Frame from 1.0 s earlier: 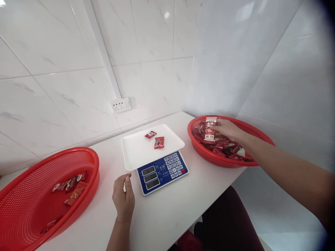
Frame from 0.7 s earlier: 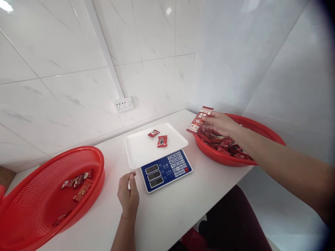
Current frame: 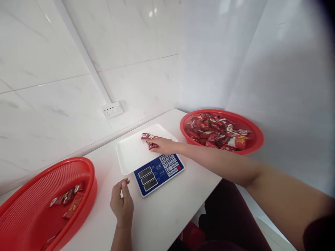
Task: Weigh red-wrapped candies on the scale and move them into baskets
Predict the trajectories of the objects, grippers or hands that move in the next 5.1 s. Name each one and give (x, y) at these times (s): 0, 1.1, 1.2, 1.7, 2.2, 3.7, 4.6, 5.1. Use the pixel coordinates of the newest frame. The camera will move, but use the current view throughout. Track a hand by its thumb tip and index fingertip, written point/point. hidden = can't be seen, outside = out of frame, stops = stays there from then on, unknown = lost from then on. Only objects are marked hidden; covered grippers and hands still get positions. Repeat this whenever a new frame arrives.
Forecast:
red and gold packet: hidden (202, 136) (190, 138) hidden hidden (226, 141) stops
small dark red candy with white logo: hidden hidden hidden hidden hidden hidden (226, 112) (213, 111)
right hand: (151, 150)/(145, 143) (197, 129)/(196, 128) (187, 132)/(186, 132) unknown

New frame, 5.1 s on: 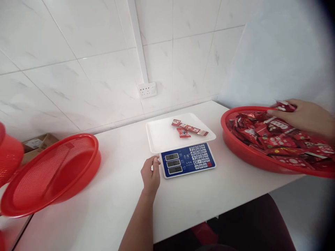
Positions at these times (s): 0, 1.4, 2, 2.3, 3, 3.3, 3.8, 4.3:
small dark red candy with white logo: (285, 106) (177, 138) stops
left hand: (155, 159)/(159, 158) (149, 158)/(153, 156) (144, 158)/(145, 154) (146, 156)/(145, 153) (138, 157)/(132, 151) (139, 157)/(133, 151) (138, 157)/(133, 151) (141, 157)/(136, 150)
right hand: (256, 110)/(261, 111) (214, 139)/(210, 135) (222, 162)/(218, 163) (220, 163)/(216, 162) (182, 136)/(176, 128) (183, 134)/(175, 129) (220, 114)/(215, 108) (236, 132)/(236, 120)

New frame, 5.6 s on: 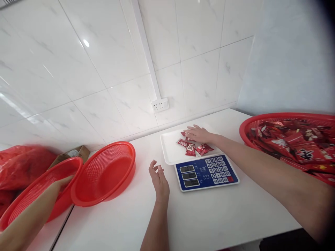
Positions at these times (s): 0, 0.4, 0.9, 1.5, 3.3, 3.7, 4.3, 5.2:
small orange-red candy: hidden hidden hidden hidden hidden hidden (236, 131) (200, 147)
left hand: (158, 167)/(155, 161) (159, 167)/(155, 161) (158, 167)/(154, 160) (145, 165)/(138, 159) (199, 187)/(199, 184) (195, 186)/(194, 182) (196, 186)/(199, 183) (164, 180)/(160, 172)
right hand: (184, 135)/(183, 133) (189, 134)/(186, 138) (243, 171)/(234, 175) (233, 202)/(232, 209) (288, 128)/(277, 131) unknown

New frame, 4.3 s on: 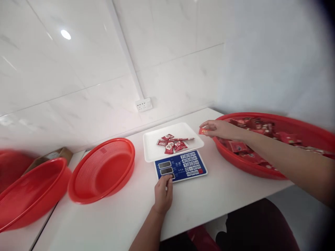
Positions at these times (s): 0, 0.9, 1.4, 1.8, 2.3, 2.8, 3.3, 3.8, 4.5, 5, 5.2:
long red stick packet: (182, 139) (182, 139) (182, 139) (182, 139) (175, 135) (154, 132) hidden hidden hidden hidden hidden
small dark red candy with white logo: (169, 148) (169, 148) (169, 148) (167, 147) (163, 141) (140, 142) hidden hidden hidden hidden hidden
red pillow candy packet: (180, 146) (180, 146) (180, 146) (180, 146) (180, 146) (180, 146) (180, 146) (180, 145) (124, 148) (118, 170) (118, 170)
small orange-red candy: (203, 130) (173, 145) (173, 145) (173, 145) (173, 145) (173, 145) (173, 145) hidden hidden hidden hidden
left hand: (169, 180)/(172, 178) (140, 177)/(138, 170) (163, 171)/(158, 162) (175, 155)/(172, 136) (168, 146)/(165, 139) (144, 144)/(143, 141) (115, 164)/(109, 152) (183, 149)/(182, 141) (129, 149)/(127, 147) (160, 167)/(160, 164) (156, 167)/(157, 165)
right hand: (203, 133)/(199, 128) (209, 175)/(210, 179) (207, 176)/(207, 179) (208, 177)/(208, 181) (208, 178)/(208, 182) (209, 178)/(208, 182) (208, 178)/(207, 182) (209, 177)/(208, 181) (209, 176)/(207, 181) (232, 146)/(222, 138) (235, 149)/(228, 142)

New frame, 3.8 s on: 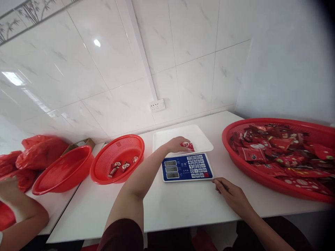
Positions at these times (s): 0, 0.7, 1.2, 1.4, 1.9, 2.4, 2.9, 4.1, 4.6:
red pillow candy packet: (188, 146) (136, 143) (130, 162) stops
square red packet: hidden hidden hidden hidden (259, 160) (262, 143) (188, 133) (183, 143) (183, 143)
red packet with pale yellow patch: hidden hidden hidden hidden hidden hidden hidden (241, 134) (177, 165)
left hand: (190, 150)/(190, 142) (140, 144)/(139, 143) (165, 163)/(166, 161) (162, 163)/(163, 161) (159, 163)/(160, 161) (159, 163)/(160, 162) (154, 161)/(156, 160) (160, 163)/(161, 161) (171, 169)/(175, 165)
right hand: (214, 181)/(214, 185) (214, 180)/(213, 185) (244, 153)/(235, 143) (249, 157)/(242, 148) (269, 162)/(269, 160) (269, 144)/(271, 142) (185, 134)/(186, 132) (239, 131)/(233, 125) (176, 167)/(172, 153)

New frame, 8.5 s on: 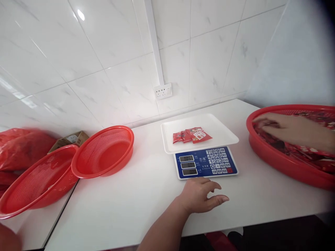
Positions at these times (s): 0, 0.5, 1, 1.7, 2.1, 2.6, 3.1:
red packet with pale yellow patch: (199, 135) (198, 134) (315, 112) hidden hidden hidden hidden
left hand: (230, 202)/(221, 190) (220, 192)/(214, 184) (223, 193)/(218, 187) (218, 188)/(215, 184) stops
right hand: (251, 128)/(243, 124) (208, 133)/(205, 133) (316, 106)/(317, 104) (274, 133)/(279, 129) (276, 123)/(279, 122) (278, 129)/(283, 134) (289, 114)/(284, 118)

